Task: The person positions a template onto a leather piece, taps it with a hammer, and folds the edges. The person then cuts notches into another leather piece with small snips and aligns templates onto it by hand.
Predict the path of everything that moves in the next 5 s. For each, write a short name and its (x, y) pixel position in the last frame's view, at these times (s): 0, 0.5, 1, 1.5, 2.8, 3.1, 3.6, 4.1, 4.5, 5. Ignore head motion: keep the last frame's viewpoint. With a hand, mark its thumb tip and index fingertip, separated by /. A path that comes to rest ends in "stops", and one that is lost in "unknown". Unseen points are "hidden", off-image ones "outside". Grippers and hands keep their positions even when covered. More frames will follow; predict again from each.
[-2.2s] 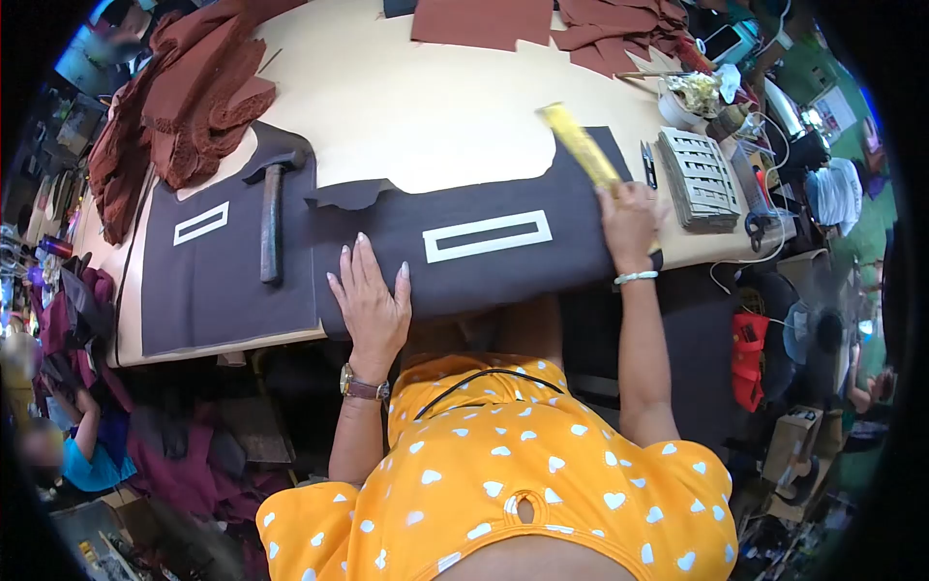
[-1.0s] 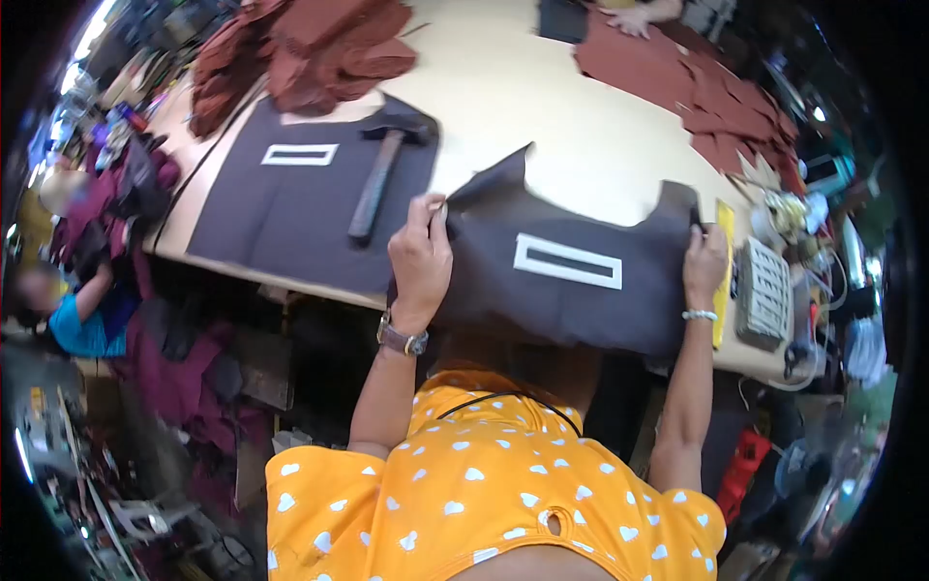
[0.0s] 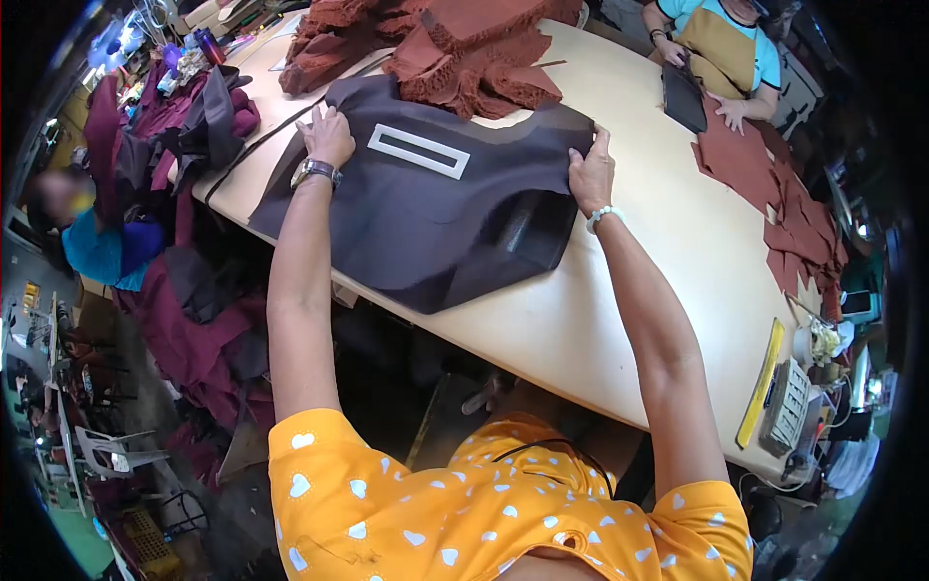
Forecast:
dark leather piece with white rectangle: (443, 196) (444, 202) (436, 208) (438, 210) (442, 204) (457, 221) (521, 244) stops
hammer: (521, 210) (521, 210) (521, 210) (521, 210) (537, 192) (536, 190) (558, 216) stops
left hand: (345, 141)/(336, 125) (422, 162)/(403, 138) (453, 177)/(438, 148) (467, 204)/(442, 152) (471, 206)/(454, 158) (509, 324)/(501, 275) (525, 367)/(515, 328) (547, 342)/(541, 308) stops
right hand: (574, 151)/(593, 127) (571, 152)/(592, 129) (595, 181)/(607, 172) (502, 237)/(557, 172) (527, 184)/(538, 173) (527, 184)/(535, 176) (620, 377)/(629, 364) (686, 507)/(692, 506) (695, 511)/(702, 507) (695, 510)/(698, 509)

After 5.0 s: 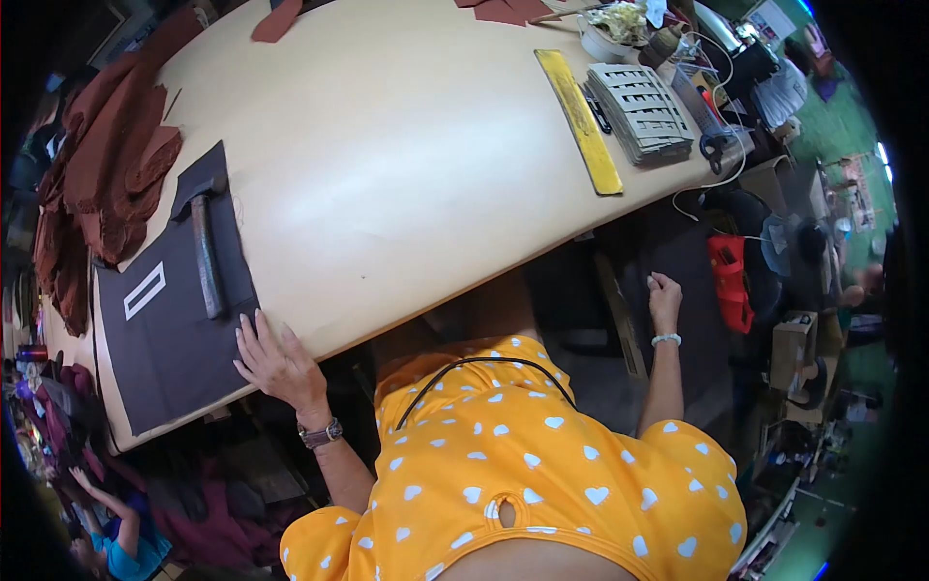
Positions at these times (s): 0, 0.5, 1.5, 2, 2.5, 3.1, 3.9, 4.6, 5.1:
plain dark leather piece: (685, 305) (686, 305) (503, 247) (395, 136) (325, 14) (393, 171) (451, 265) (310, 449) (379, 299)
right hand: (650, 277)/(654, 272) (647, 276)/(649, 280) (568, 135)/(554, 132) (515, 52)/(515, 46) (577, 33)/(558, 17) (600, 140)/(603, 135) (503, 205)/(513, 172) (723, 262)/(738, 194) (493, 153)/(495, 161)

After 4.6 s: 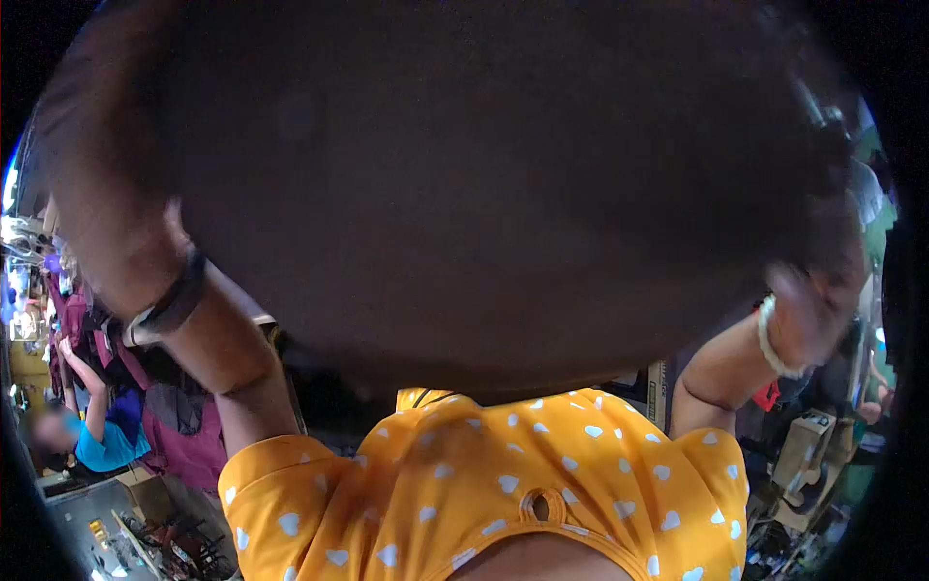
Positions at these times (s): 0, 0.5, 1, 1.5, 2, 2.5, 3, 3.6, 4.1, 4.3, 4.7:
plain dark leather piece: (479, 182) (451, 256) (474, 257) (471, 253) (469, 256) (452, 264) (450, 269) (431, 245) (411, 229) (391, 216) (390, 244)
left hand: (175, 68)/(188, 35) (418, 121)/(422, 125) (462, 188)/(466, 174) (445, 207)/(448, 187) (433, 207)/(431, 182) (425, 206)/(426, 186) (419, 211)/(422, 194) (307, 161)/(307, 155) (245, 166)/(248, 161) (238, 175)/(239, 168) (230, 176)/(232, 168)
right hand: (759, 280)/(780, 222) (581, 160)/(581, 169) (493, 176)/(497, 157) (450, 185)/(447, 164) (453, 184)/(455, 183) (447, 192)/(450, 192) (443, 197)/(446, 196) (579, 248)/(587, 245) (595, 222)/(598, 224) (581, 204)/(581, 183) (511, 219)/(509, 160)

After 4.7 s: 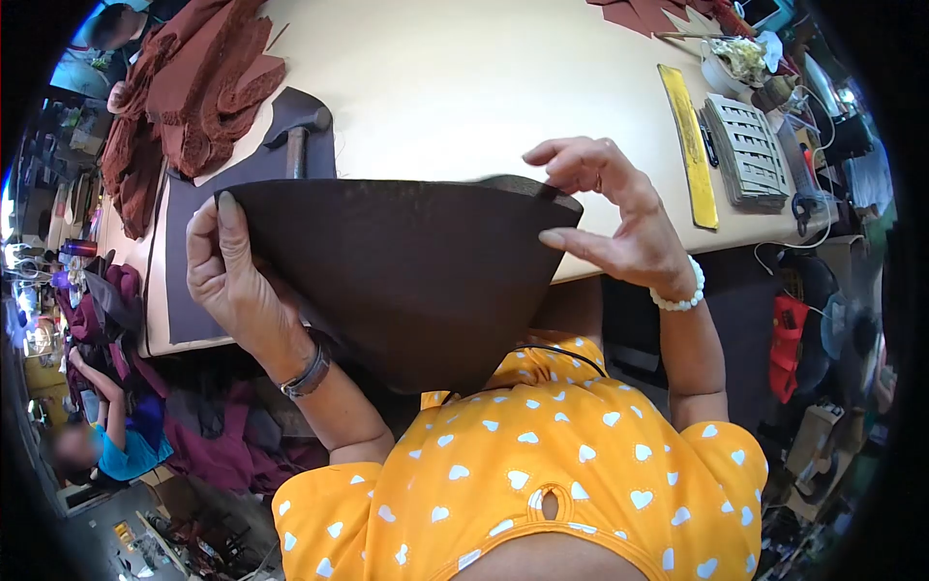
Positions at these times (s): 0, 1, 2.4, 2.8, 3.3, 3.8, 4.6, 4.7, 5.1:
plain dark leather piece: (414, 269) (432, 267) outside (469, 66) (462, 169) (463, 171) (462, 160) stops
right hand: (549, 240)/(548, 174) (596, 232)/(593, 224) unknown

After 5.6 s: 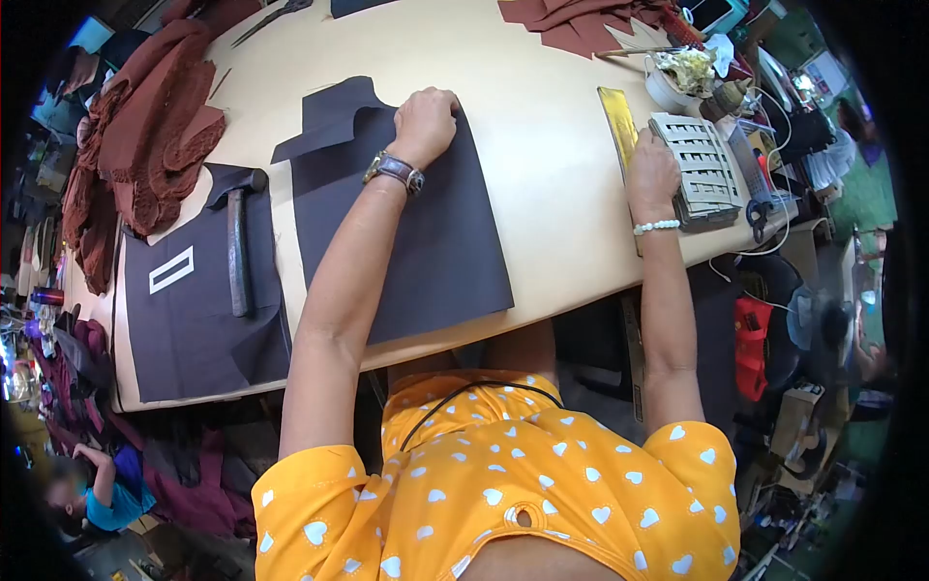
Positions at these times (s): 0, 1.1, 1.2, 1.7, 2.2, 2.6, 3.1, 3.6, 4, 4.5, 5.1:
plain dark leather piece: (409, 225) (405, 238) (400, 263) (397, 283) stops
small black snips: hidden (518, 144) (507, 154) (486, 178) (478, 179) stops
left hand: (446, 116)/(451, 111) (451, 143)/(442, 124) (454, 164)/(449, 148) (438, 164)/(446, 164) (447, 171)/(452, 171) stops
right hand: (639, 144)/(642, 143) (505, 143)/(502, 125) (496, 148)/(489, 133) (481, 164)/(465, 161) (474, 172)/(467, 157) (472, 174)/(468, 155) (474, 171)/(474, 147) stops

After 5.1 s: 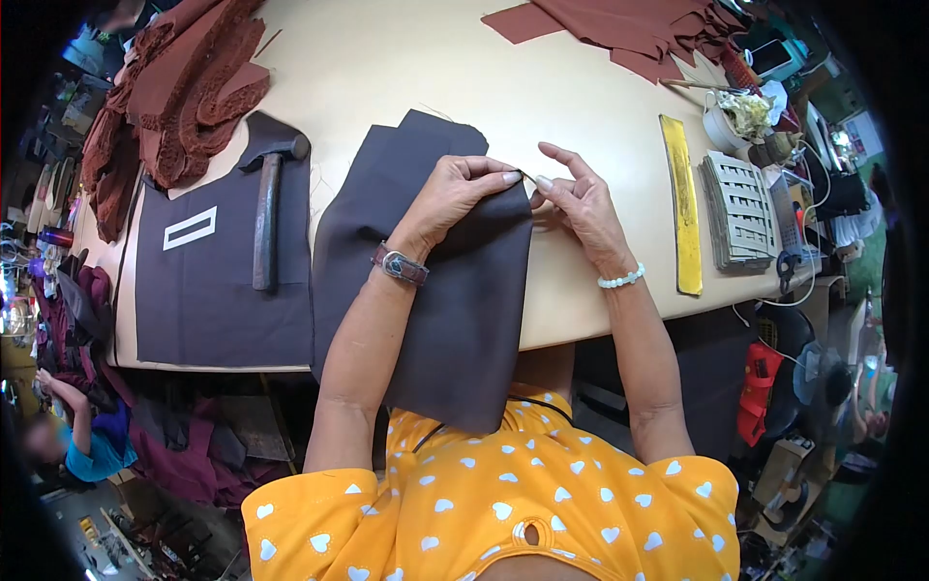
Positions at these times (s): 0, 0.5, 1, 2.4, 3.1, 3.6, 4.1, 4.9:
yellow ruler: (684, 203) (684, 203) (688, 196) (723, 237) stops
plain dark leather piece: (441, 280) (442, 280) (450, 277) (451, 280) (478, 297) (479, 278) (482, 272) (522, 286)
small black snips: (543, 190) (543, 190) hidden (721, 211) (743, 230) hidden hidden hidden
right hand: (539, 182)/(541, 152) (538, 182)/(539, 153) (670, 208)/(712, 197) (708, 211)/(726, 203) (567, 227)/(596, 188) (546, 223)/(565, 167) (430, 243)/(457, 203) (659, 225)/(682, 199)

